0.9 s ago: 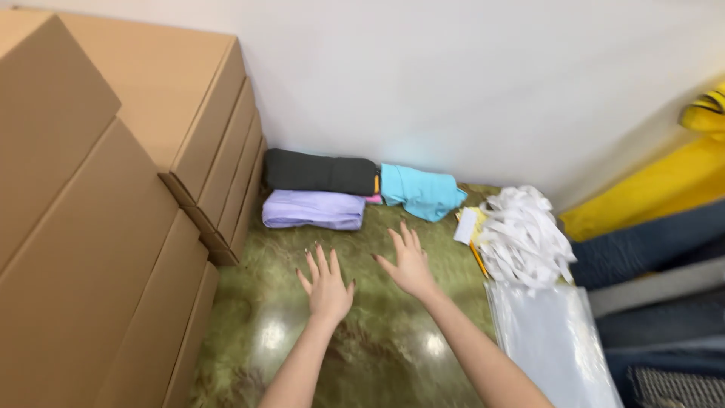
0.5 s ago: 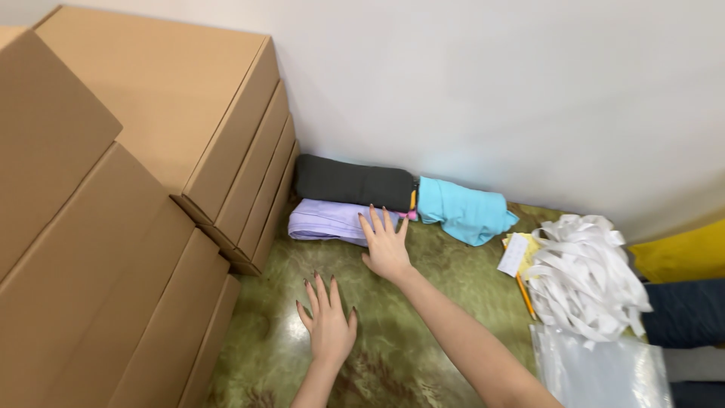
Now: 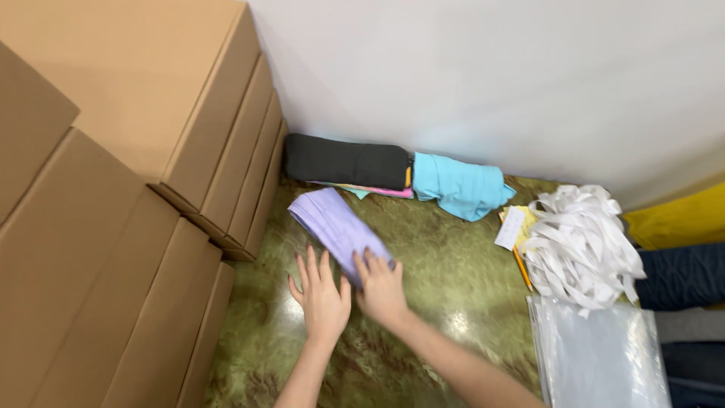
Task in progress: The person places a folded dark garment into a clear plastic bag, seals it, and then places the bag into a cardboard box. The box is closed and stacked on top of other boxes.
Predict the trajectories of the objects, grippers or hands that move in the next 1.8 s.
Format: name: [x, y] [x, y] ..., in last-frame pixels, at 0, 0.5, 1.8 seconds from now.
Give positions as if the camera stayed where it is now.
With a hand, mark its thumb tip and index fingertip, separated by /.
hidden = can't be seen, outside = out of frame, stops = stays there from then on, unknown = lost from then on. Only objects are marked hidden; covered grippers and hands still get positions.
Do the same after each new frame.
folded lavender garment: [340, 231] [349, 280] [358, 278]
left hand: [343, 279]/[326, 254] [364, 306]/[340, 264] [475, 407]/[467, 367]
right hand: [363, 288]/[355, 252] [486, 362]/[486, 335] outside/[584, 405]

